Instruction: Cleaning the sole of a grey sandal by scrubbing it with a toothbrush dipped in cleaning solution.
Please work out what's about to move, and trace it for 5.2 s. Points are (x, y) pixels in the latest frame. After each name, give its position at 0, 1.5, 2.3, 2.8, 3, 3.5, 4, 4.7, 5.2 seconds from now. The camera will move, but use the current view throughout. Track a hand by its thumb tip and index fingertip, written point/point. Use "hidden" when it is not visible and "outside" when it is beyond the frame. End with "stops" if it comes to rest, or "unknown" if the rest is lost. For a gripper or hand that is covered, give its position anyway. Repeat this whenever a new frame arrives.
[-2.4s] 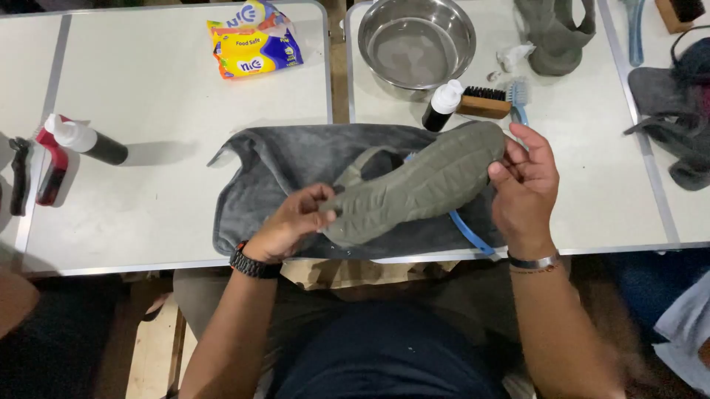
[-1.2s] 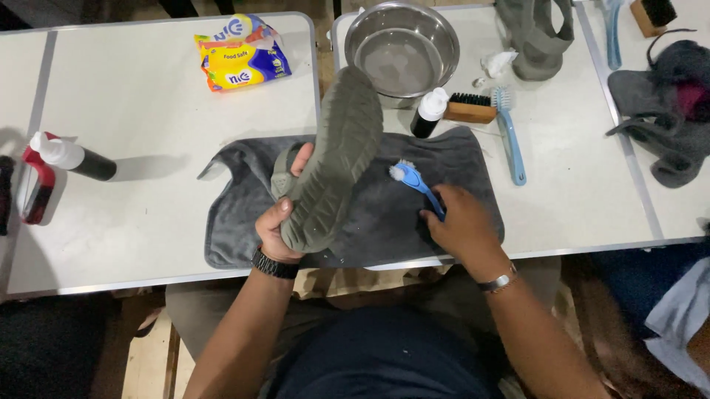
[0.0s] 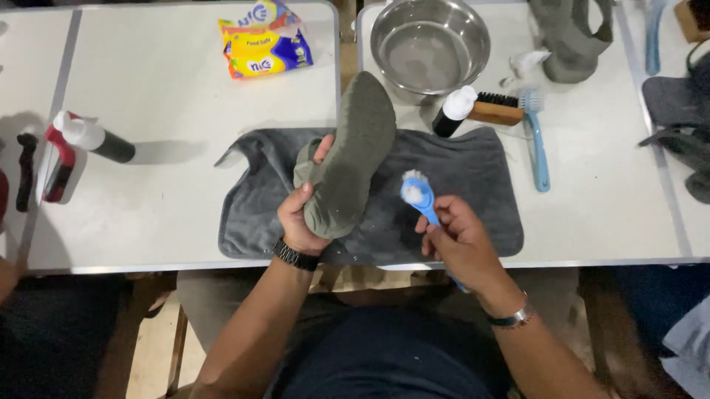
grey-green sandal: (348, 157) (357, 164) (360, 161) (373, 146) (378, 147) (380, 150) (380, 157) (369, 161) (379, 166)
bright blue multi-sided scrub brush: (433, 222) (411, 228) (414, 229) (405, 227) (406, 237) (402, 255) (403, 243) (411, 230) (403, 270)
left hand: (310, 183)/(326, 138) (309, 204)/(327, 150) (318, 201)/(330, 147) (332, 193)/(344, 136) (337, 193)/(349, 135) (343, 198)/(354, 139) (345, 203)/(352, 145) (331, 202)/(343, 144) (317, 203)/(347, 158)
right hand: (431, 225)/(426, 204) (398, 227)/(393, 230) (402, 226)/(397, 234) (397, 229)/(395, 235) (395, 244)/(400, 246) (387, 262)/(392, 254) (389, 246)/(397, 251) (400, 234)/(410, 236) (385, 276)/(394, 267)

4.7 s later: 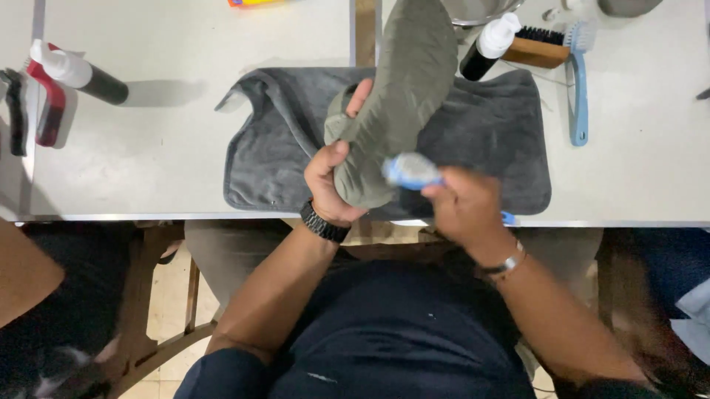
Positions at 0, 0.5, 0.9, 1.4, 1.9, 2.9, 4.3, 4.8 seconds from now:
grey-green sandal: (394, 102) (404, 108) (423, 132) (425, 135) (402, 117) (412, 131) (394, 112) (409, 120)
bright blue multi-sided scrub brush: (437, 183) (425, 226) (535, 145) (517, 177) (394, 231) (417, 197) (434, 195) (415, 191)
left hand: (349, 148)/(364, 82) (333, 149)/(368, 99) (330, 175)/(366, 127) (333, 181)/(355, 182) (352, 168)/(377, 108) (354, 161)/(386, 152) (325, 153)/(363, 126) (348, 147)/(384, 127)
right hand: (423, 187)/(434, 190) (405, 231)/(414, 223) (533, 153)/(519, 153) (486, 182)/(487, 182) (392, 235)/(370, 216) (419, 212)/(394, 184) (440, 210)/(416, 178) (420, 208)/(392, 176)

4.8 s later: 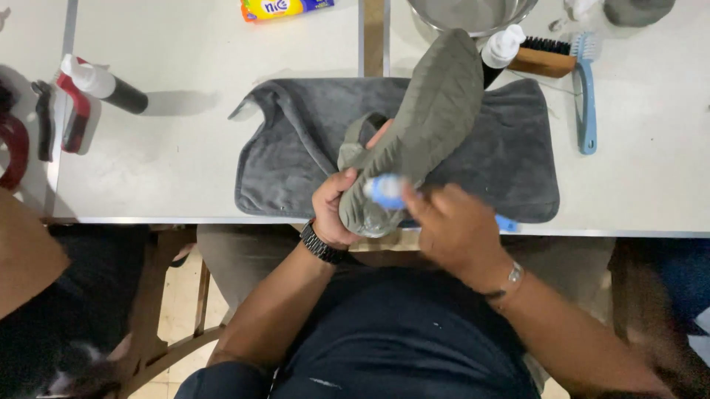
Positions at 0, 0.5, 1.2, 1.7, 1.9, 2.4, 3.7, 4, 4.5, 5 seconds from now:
grey-green sandal: (416, 133) (357, 100) (373, 112) (371, 109) (372, 103) (372, 109) (388, 101) (392, 110) (392, 115) (389, 116)
bright blue multi-sided scrub brush: (422, 202) (493, 86) outside outside outside outside (416, 176) (414, 166) (404, 186) (410, 185)
left hand: (357, 159)/(391, 139) (315, 147)/(329, 94) (344, 142)/(355, 100) (342, 142)/(354, 100) (342, 142)/(355, 99) (342, 142)/(353, 98) (355, 138)/(366, 92) (351, 136)/(377, 112) (341, 127)/(381, 128) (340, 129)/(368, 116)
right hand: (427, 218)/(400, 187) (489, 97)/(487, 56) outside/(524, 3) outside/(519, 6) outside/(517, 4) outside (407, 180)/(391, 159) (412, 170)/(383, 145) (405, 193)/(372, 171) (410, 188)/(376, 166)

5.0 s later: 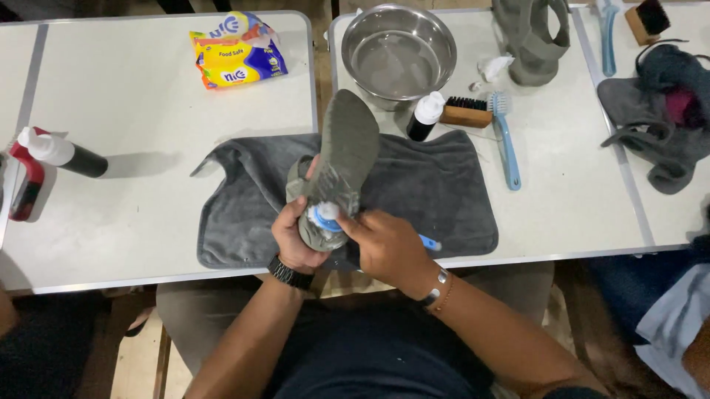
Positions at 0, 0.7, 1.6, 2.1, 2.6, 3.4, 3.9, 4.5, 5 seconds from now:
grey-green sandal: (338, 168) (324, 166) (315, 162) (316, 159) (318, 156) (320, 146) (336, 149) (340, 146) (320, 142)
bright blue multi-sided scrub brush: (364, 228) (382, 214) (365, 228) (365, 222) (376, 215) (371, 209) (392, 185) (365, 212) (363, 232)
left hand: (295, 183)/(319, 170) (284, 191)/(306, 163) (284, 198)/(288, 152) (282, 202)/(288, 150) (276, 194)/(295, 149) (273, 191)/(296, 156) (295, 188)/(308, 149) (296, 170)/(322, 168) (287, 181)/(293, 132)
right hand: (364, 231)/(331, 213) (383, 217)/(354, 197) (371, 231)/(333, 219) (367, 224)/(330, 211) (380, 221)/(346, 204) (372, 212)/(335, 199) (390, 191)/(365, 166) (368, 218)/(322, 198) (369, 236)/(325, 222)

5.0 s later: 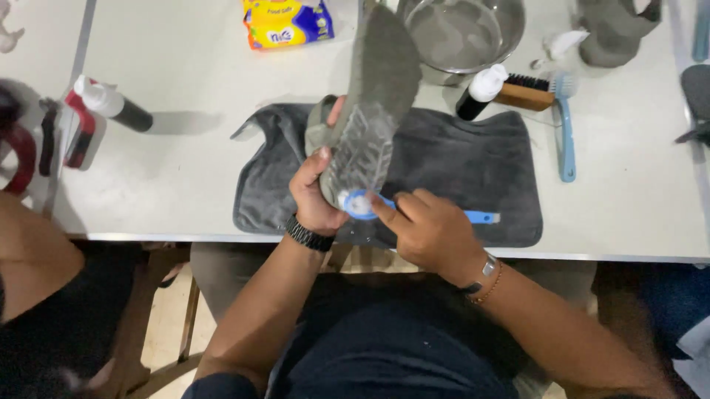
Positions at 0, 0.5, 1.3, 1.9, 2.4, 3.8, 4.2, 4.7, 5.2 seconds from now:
grey-green sandal: (368, 111) (341, 107) (341, 119) (380, 137) (379, 132) (382, 121) (372, 123) (379, 121) (350, 110)
bright blue multi-sided scrub brush: (404, 209) (435, 205) (438, 211) (450, 170) (459, 169) (445, 216) (454, 216) (439, 215) (468, 192)
left hand: (331, 149)/(340, 98) (323, 154)/(308, 102) (320, 161)/(306, 113) (344, 180)/(350, 131) (341, 175)/(350, 124) (338, 151)/(357, 144) (334, 169)/(340, 116) (326, 154)/(351, 121) (302, 147)/(330, 117)
right hand: (409, 214)/(366, 195) (411, 219)/(368, 194) (403, 216)/(364, 195) (402, 183)/(370, 156) (411, 181)/(384, 150) (402, 220)/(378, 193) (407, 224)/(385, 196) (412, 220)/(388, 191) (423, 199)/(414, 179)

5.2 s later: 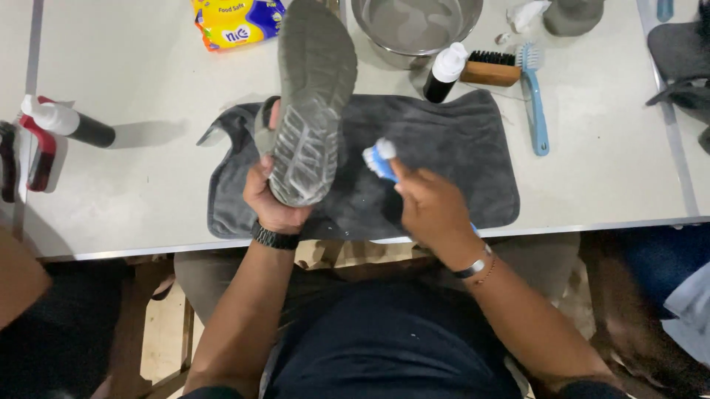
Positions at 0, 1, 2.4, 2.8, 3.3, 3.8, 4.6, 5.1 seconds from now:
grey-green sandal: (308, 105) (278, 86) (366, 97) (347, 101) (343, 104) (339, 103) (330, 100) (328, 102)
bright blue multi-sided scrub brush: (408, 184) (350, 225) stops
dark grey towel: (357, 168) (363, 160) (289, 168) (289, 166) (293, 170) (293, 166) (285, 166) (285, 168)
left hand: (263, 150)/(290, 115) (230, 153)/(253, 107) (370, 172)/(373, 194) (359, 184)/(356, 162) (356, 170)/(361, 180) (352, 178)/(352, 158) (354, 170)/(360, 161) (345, 158)/(333, 129)
right hand: (397, 188)/(387, 169) (311, 176)/(302, 154) (361, 186)/(375, 122) (360, 237)/(367, 175) (375, 187)/(385, 145) (377, 208)/(368, 169) (366, 180)/(354, 146) (376, 192)/(368, 160)

